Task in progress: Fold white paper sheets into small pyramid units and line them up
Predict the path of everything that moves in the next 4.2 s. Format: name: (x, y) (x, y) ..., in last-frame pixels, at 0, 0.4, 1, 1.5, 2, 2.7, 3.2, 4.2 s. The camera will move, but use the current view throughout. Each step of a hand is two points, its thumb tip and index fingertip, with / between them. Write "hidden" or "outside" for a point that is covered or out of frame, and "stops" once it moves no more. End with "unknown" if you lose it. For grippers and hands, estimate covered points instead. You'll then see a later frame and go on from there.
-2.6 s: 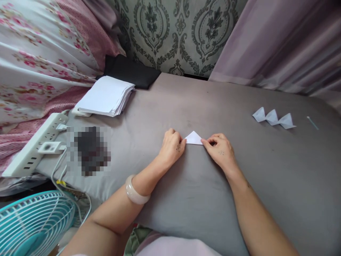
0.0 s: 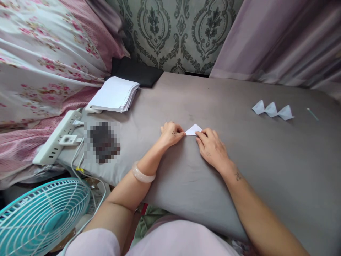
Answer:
left hand: (185, 133)/(184, 134) (184, 132)/(183, 134) (184, 133)/(182, 134) (183, 130)/(180, 133) (184, 132)/(180, 133) (192, 136)/(198, 130) (187, 136)/(197, 131) (200, 135)/(196, 131)
right hand: (198, 139)/(194, 134) (197, 140)/(195, 135) (191, 143)/(188, 133) (191, 141)/(188, 134) (193, 143)/(194, 132) (197, 141)/(197, 133) (202, 141)/(202, 136) (201, 138)/(201, 132)

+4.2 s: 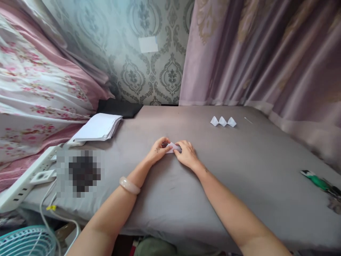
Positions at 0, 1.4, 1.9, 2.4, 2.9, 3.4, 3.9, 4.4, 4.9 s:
small folded white paper: (172, 148) (172, 138) (174, 137) (175, 148) (176, 148) (174, 139) (173, 145) stops
left hand: (173, 147)/(170, 144) (170, 143)/(170, 140) (172, 142)/(171, 140) (173, 142)/(171, 151) (175, 147)/(171, 150) (172, 142)/(167, 140) (174, 143)/(174, 140) (169, 138)/(167, 140) (171, 143)/(168, 141)
right hand: (175, 150)/(175, 145) (179, 139)/(176, 135) (176, 140)/(176, 140) (178, 146)/(178, 152) (180, 147)/(180, 152) (176, 142)/(180, 140) (173, 144)/(174, 144) (172, 143)/(172, 144) (176, 141)/(175, 143)

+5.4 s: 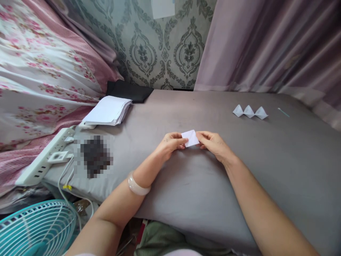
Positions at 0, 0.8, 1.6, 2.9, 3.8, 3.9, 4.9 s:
left hand: (189, 141)/(186, 140) (182, 145)/(186, 143) (183, 138)/(182, 141) (182, 138)/(188, 136) (185, 141)/(185, 144) (185, 141)/(185, 144) (184, 137)/(181, 141)
right hand: (195, 135)/(193, 137) (196, 142)/(190, 142) (194, 139)/(193, 142) (195, 138)/(194, 139) (194, 143)/(192, 144) (194, 142)/(191, 144) (192, 139)/(194, 143)

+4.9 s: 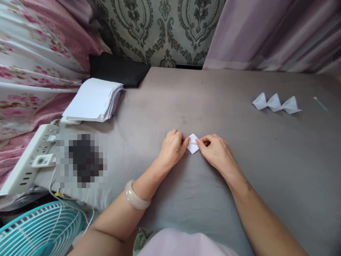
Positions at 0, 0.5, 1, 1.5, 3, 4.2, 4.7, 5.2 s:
left hand: (188, 139)/(184, 143) (188, 138)/(185, 141) (189, 141)/(195, 142) (192, 147)/(194, 147) (191, 153)/(194, 149) (169, 135)/(176, 134) (169, 135)/(176, 135) (186, 141)/(187, 141)
right hand: (198, 140)/(199, 144) (197, 140)/(199, 145) (204, 141)/(202, 143) (201, 142)/(202, 146) (208, 147)/(194, 139) (186, 154)/(184, 141) (185, 153)/(183, 144) (192, 156)/(190, 144)

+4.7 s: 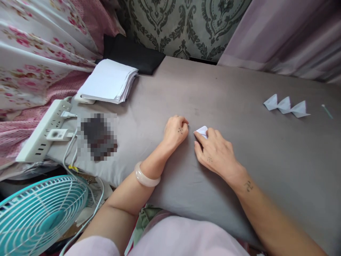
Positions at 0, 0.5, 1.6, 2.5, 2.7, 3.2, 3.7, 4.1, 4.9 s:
small folded white paper: (201, 132) (202, 135) (209, 137) (211, 131) (208, 131) (204, 131) stops
left hand: (182, 124)/(188, 125) (199, 131)/(198, 132) (211, 132)/(206, 126) (206, 131)/(205, 132) (205, 133)/(202, 135) (199, 132)/(198, 133) (198, 131)/(195, 133) (199, 131)/(195, 133) (197, 128)/(192, 134)
right hand: (197, 142)/(195, 134) (205, 145)/(202, 135) (213, 135)/(211, 130) (220, 133)/(213, 132) (215, 135)/(208, 135) (211, 133)/(209, 135) (214, 132)/(214, 139) (212, 132)/(214, 138) (210, 132)/(211, 138)

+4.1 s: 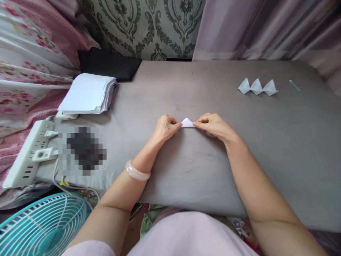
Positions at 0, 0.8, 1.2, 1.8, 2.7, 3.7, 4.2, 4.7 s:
left hand: (181, 124)/(179, 127) (179, 121)/(176, 129) (179, 125)/(177, 127) (181, 127)/(190, 125) (180, 127)/(190, 125) (179, 124)/(178, 125) (182, 123)/(180, 124) (187, 124)/(184, 124)
right hand: (193, 123)/(196, 128) (193, 123)/(195, 129) (193, 123)/(196, 129) (192, 123)/(195, 128) (203, 134)/(195, 127) (187, 133)/(185, 126) (190, 131)/(187, 133) (193, 123)/(194, 115)

